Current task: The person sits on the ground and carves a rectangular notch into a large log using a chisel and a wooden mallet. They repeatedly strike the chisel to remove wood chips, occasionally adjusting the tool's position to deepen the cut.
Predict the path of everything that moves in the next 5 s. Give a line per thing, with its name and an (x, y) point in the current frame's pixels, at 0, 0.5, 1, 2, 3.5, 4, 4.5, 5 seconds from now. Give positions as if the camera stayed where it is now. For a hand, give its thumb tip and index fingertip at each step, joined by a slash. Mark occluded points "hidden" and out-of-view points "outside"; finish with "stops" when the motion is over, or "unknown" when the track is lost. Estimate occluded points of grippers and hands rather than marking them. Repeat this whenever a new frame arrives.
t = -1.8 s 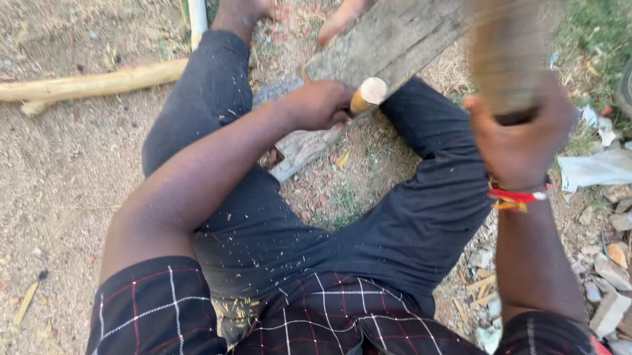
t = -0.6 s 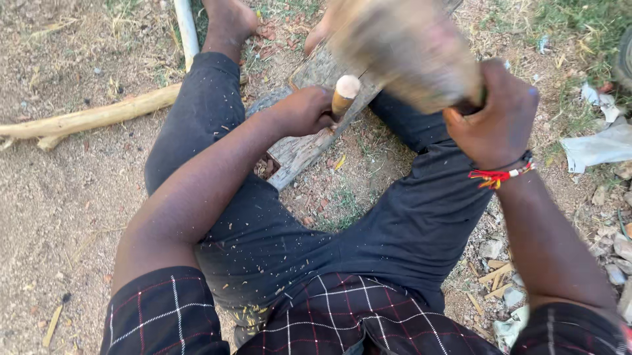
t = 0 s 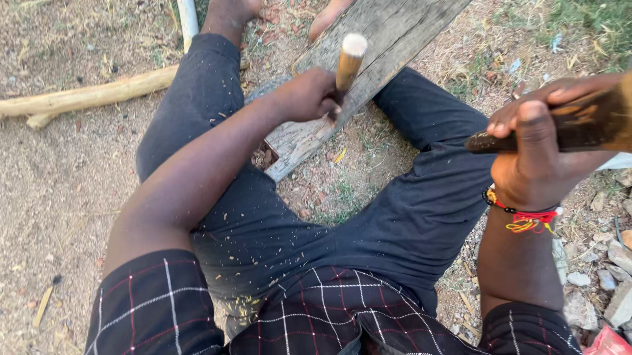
wooden-handled chisel with blue band: (345, 79) (350, 84) (347, 83) (342, 82) hidden (355, 89) (345, 93) (366, 97)
wooden mallet with dark handle: (588, 120) (550, 134) (413, 77) (558, 75) (381, 94) (538, 47) (571, 100) (478, 80)
left hand: (337, 108)/(339, 104) (339, 107)/(344, 102) (343, 111)/(352, 103) (336, 107)/(341, 96) (346, 105)/(364, 82) (340, 107)/(351, 100) (335, 111)/(343, 101) (347, 111)/(357, 98)
right hand: (531, 104)/(554, 107) (564, 100)/(574, 100) (460, 105)/(487, 89) (481, 106)/(541, 78) (443, 102)/(458, 89) (478, 69)/(496, 69) (491, 94)/(507, 100) (466, 101)/(479, 103)

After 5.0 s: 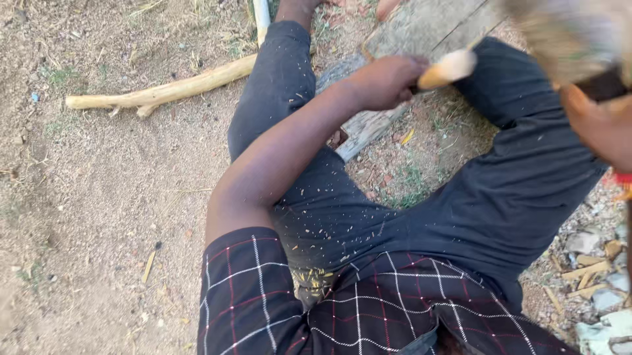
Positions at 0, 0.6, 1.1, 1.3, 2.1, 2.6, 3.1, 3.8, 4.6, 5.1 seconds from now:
wooden-handled chisel with blue band: (433, 77) (425, 76) (417, 84) (428, 82) (424, 63) (410, 53) (395, 42) (390, 28) (383, 26) (395, 34)
wooden mallet with dark handle: (578, 49) outside outside outside (573, 75) (496, 61) (511, 85) (531, 90) (524, 86) (519, 87)
left hand: (409, 93)/(422, 79) (409, 92)/(422, 80) (407, 99)/(422, 88) (412, 98)/(424, 85) (411, 90)/(421, 78) (406, 96)/(417, 86) (396, 65)/(400, 52) (415, 43)/(403, 34) (409, 22)/(399, 17) (416, 31)/(409, 25)
right hand: (558, 75)/(577, 77) (624, 85)/outside (616, 83)/outside outside (533, 125)/(566, 125) (562, 85)/(584, 79) (462, 142)/(472, 137) (497, 130)/(497, 139) (491, 123)/(486, 129) (489, 122)/(484, 129)

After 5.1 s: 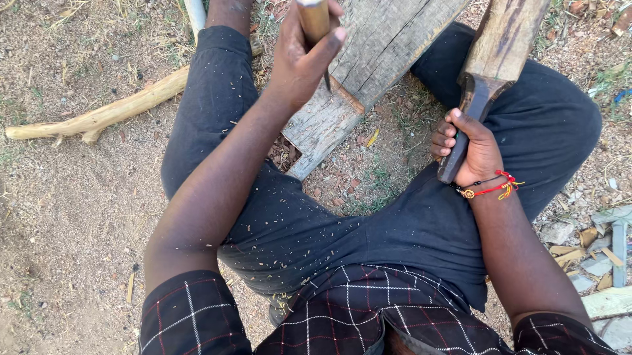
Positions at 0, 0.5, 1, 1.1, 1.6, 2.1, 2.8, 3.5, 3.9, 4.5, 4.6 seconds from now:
wooden-handled chisel with blue band: (319, 39) (322, 43) (343, 45) (350, 44) (374, 51) (323, 10) (304, 22) (317, 25) (335, 4) (348, 43) (345, 30)
wooden mallet with dark handle: (491, 69) (492, 66) (490, 63) (490, 61) (504, 69) (469, 83) (456, 84) (452, 81) (454, 83) (463, 75) (489, 66)
left hand: (342, 33)/(335, 24) (341, 61)/(325, 55) (347, 85)/(336, 76) (358, 89)/(346, 80) (367, 91)/(359, 67) (319, 44)/(324, 33) (315, 50)/(318, 43) (329, 51)/(323, 52) (394, 30)/(396, 21) (404, 29)/(409, 16) (402, 26)/(405, 11)
right hand: (458, 114)/(453, 122) (456, 113)/(452, 119) (452, 112)/(451, 117) (452, 111)/(451, 117) (441, 123)/(451, 123) (425, 143)/(430, 142) (426, 137)/(427, 139) (421, 137)/(422, 138) (421, 137)/(424, 138) (427, 131)/(434, 130) (438, 131)/(447, 128)

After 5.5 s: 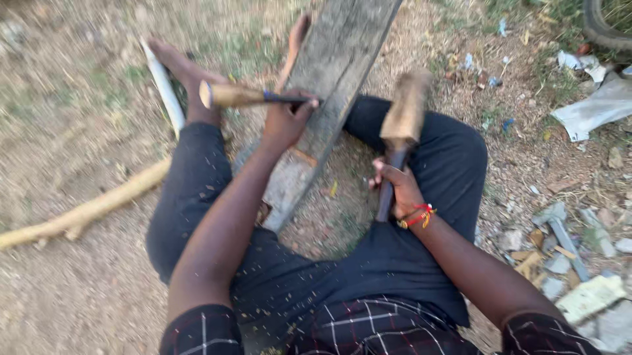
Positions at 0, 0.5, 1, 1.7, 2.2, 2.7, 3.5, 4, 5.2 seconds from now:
wooden-handled chisel with blue band: (259, 97) (309, 96) (322, 110) (332, 128) (330, 134) (327, 140) (322, 143) (328, 118) (359, 120)
wooden mallet with dark handle: (401, 130) (375, 140) (374, 139) (373, 137) (373, 141) (348, 105) (360, 151) (358, 150) (356, 193)
left hand: (317, 103)/(315, 100) (325, 134)/(318, 133) (327, 145)/(323, 137) (324, 159)/(321, 151) (320, 159)/(318, 149) (320, 162)/(318, 154) (326, 161)/(330, 150) (328, 136)/(322, 119) (355, 134)/(351, 108)
right hand: (376, 168)/(378, 165) (366, 187)/(369, 180) (364, 190)/(366, 183) (375, 175)/(382, 165) (414, 134)/(434, 108) (359, 108)/(385, 80) (358, 180)/(361, 172) (353, 180)/(357, 170) (398, 159)/(397, 146)

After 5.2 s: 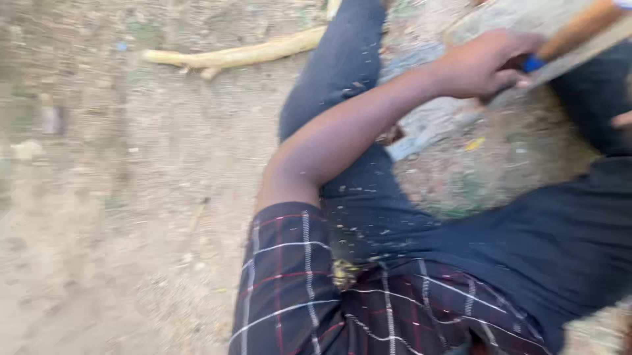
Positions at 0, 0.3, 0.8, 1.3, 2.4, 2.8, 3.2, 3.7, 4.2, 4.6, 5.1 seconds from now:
wooden-handled chisel with blue band: (541, 57) outside hidden hidden (529, 67) (527, 55) (496, 44) (486, 131) (507, 167) (499, 153) (517, 170)
wooden mallet with dark handle: (502, 161) (495, 172) (478, 186) (485, 182) (483, 174) (481, 175) (495, 170) (485, 127) stops
left hand: (523, 76)/(540, 35) (483, 19)/outside unknown
right hand: (575, 134)/(585, 115) (478, 212)/(468, 204) (477, 208)/(448, 200) (479, 206)/(453, 202) (456, 196)/(450, 198) (453, 198)/(450, 199) (469, 193)/(469, 191) (477, 171)/(490, 153) (535, 160)/(508, 160) (508, 174)/(511, 163) (517, 185)/(528, 170)

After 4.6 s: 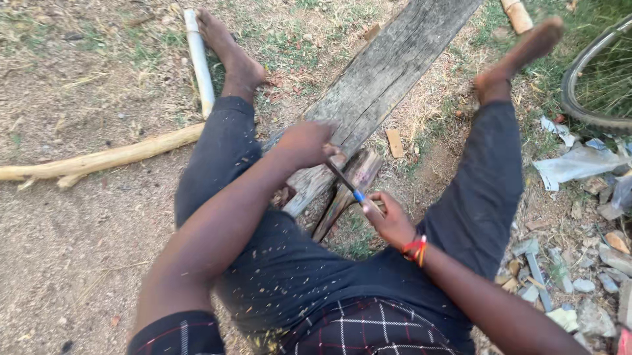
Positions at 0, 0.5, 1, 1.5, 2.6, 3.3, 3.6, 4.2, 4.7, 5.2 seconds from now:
wooden-handled chisel with blue band: (358, 196) (372, 204) (374, 209) (372, 207) (377, 205) (370, 199) (377, 205) (371, 199) (373, 205) (371, 205)
left hand: (336, 155)/(325, 144) (358, 198)/(350, 196) (364, 201)/(357, 196) (362, 210)/(336, 179) (374, 219)/(343, 179) (375, 207)/(337, 169) (382, 221)/(346, 181) (377, 214)/(339, 178) (378, 220)/(341, 181) (376, 220)/(339, 178)
right hand: (368, 209)/(368, 202) (375, 214)/(378, 203) (377, 219)/(378, 207) (382, 225)/(381, 214) (383, 217)/(383, 209) (379, 211)/(378, 202) (385, 218)/(385, 209) (378, 211)/(377, 201) (378, 216)/(378, 207) (376, 215)/(377, 207)

